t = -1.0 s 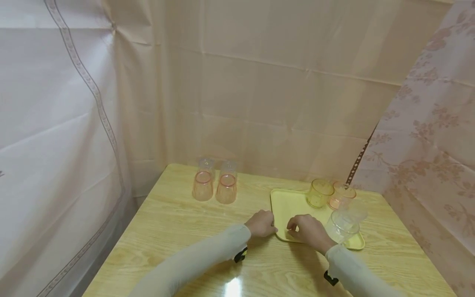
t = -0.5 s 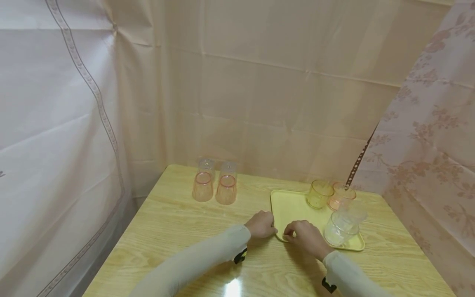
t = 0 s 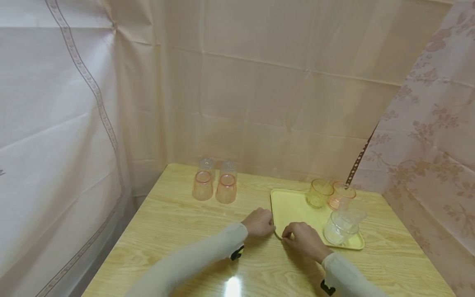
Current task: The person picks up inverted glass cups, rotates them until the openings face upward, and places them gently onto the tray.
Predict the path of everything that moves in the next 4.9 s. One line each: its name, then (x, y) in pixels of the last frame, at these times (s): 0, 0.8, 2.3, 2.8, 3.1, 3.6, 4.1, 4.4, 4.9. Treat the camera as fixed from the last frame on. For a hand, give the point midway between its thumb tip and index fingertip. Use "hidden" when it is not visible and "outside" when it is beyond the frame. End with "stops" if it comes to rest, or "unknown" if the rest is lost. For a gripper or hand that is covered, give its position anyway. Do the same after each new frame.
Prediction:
pink translucent glass cup: (226, 188) (226, 188) (229, 189) (229, 189) (229, 190) (231, 194) (236, 196) (237, 197) (240, 199)
left hand: (270, 228) (245, 193) (234, 181) (234, 184) (234, 186) (234, 186) (236, 186) (236, 190) (237, 193)

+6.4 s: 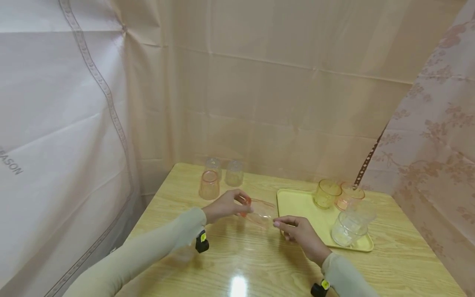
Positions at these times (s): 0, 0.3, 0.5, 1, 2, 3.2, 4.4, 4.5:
pink translucent glass cup: (260, 211) (261, 213) (261, 213) (266, 213) (288, 204) (311, 203) (321, 210) (321, 210)
left hand: (252, 205) (254, 208) (254, 208) (258, 209) (261, 218) (272, 233) (278, 230) (278, 230)
right hand: (275, 222) (276, 221) (276, 220) (280, 217) (300, 208) (319, 206) (326, 212) (326, 212)

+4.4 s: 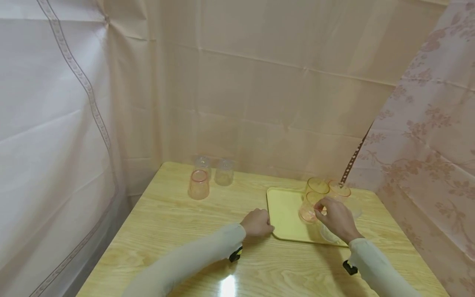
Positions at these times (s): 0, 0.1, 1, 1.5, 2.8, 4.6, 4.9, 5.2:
left hand: (269, 229) (269, 229) (270, 229) (269, 229) (268, 228) (212, 174) unknown
right hand: (316, 210) (315, 211) (315, 212) (312, 209) (282, 237) stops

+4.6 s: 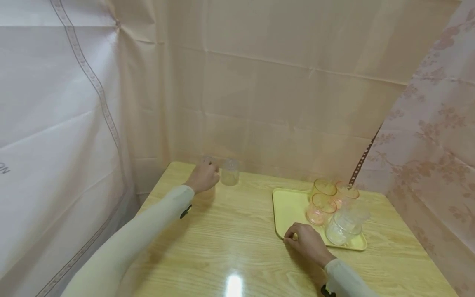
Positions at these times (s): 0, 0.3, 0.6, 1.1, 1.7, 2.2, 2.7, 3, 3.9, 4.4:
pink translucent glass cup: hidden hidden (205, 187) (206, 187) (206, 185) (207, 186) (218, 190) (225, 193) (242, 205) (249, 211)

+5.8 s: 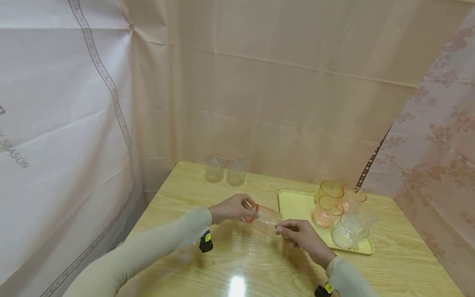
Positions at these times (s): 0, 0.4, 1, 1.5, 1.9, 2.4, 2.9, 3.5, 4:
pink translucent glass cup: (264, 219) (265, 217) (270, 217) (280, 214) (289, 211) (296, 214) (301, 217) (303, 220) (304, 222)
left hand: (258, 211) (258, 211) (259, 215) (258, 219) (260, 224) (265, 230) (272, 233) (278, 233) (280, 232)
right hand: (278, 228) (281, 223) (285, 221) (292, 219) (300, 216) (306, 219) (310, 223) (312, 226) (314, 228)

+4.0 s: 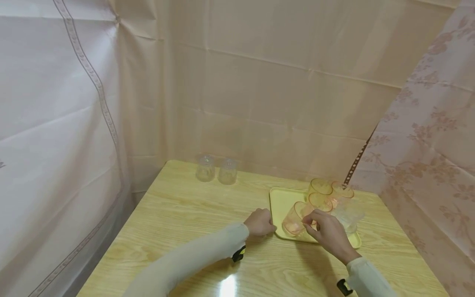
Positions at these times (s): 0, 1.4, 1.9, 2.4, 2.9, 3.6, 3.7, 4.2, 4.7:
pink translucent glass cup: (295, 219) (304, 222) (305, 223) (309, 221) stops
left hand: (271, 230) (271, 229) (271, 229) (272, 229) (267, 227) (249, 212) (246, 209) (227, 191) (214, 175)
right hand: (305, 225) (309, 229) (309, 229) (305, 226) (293, 229) (283, 238) stops

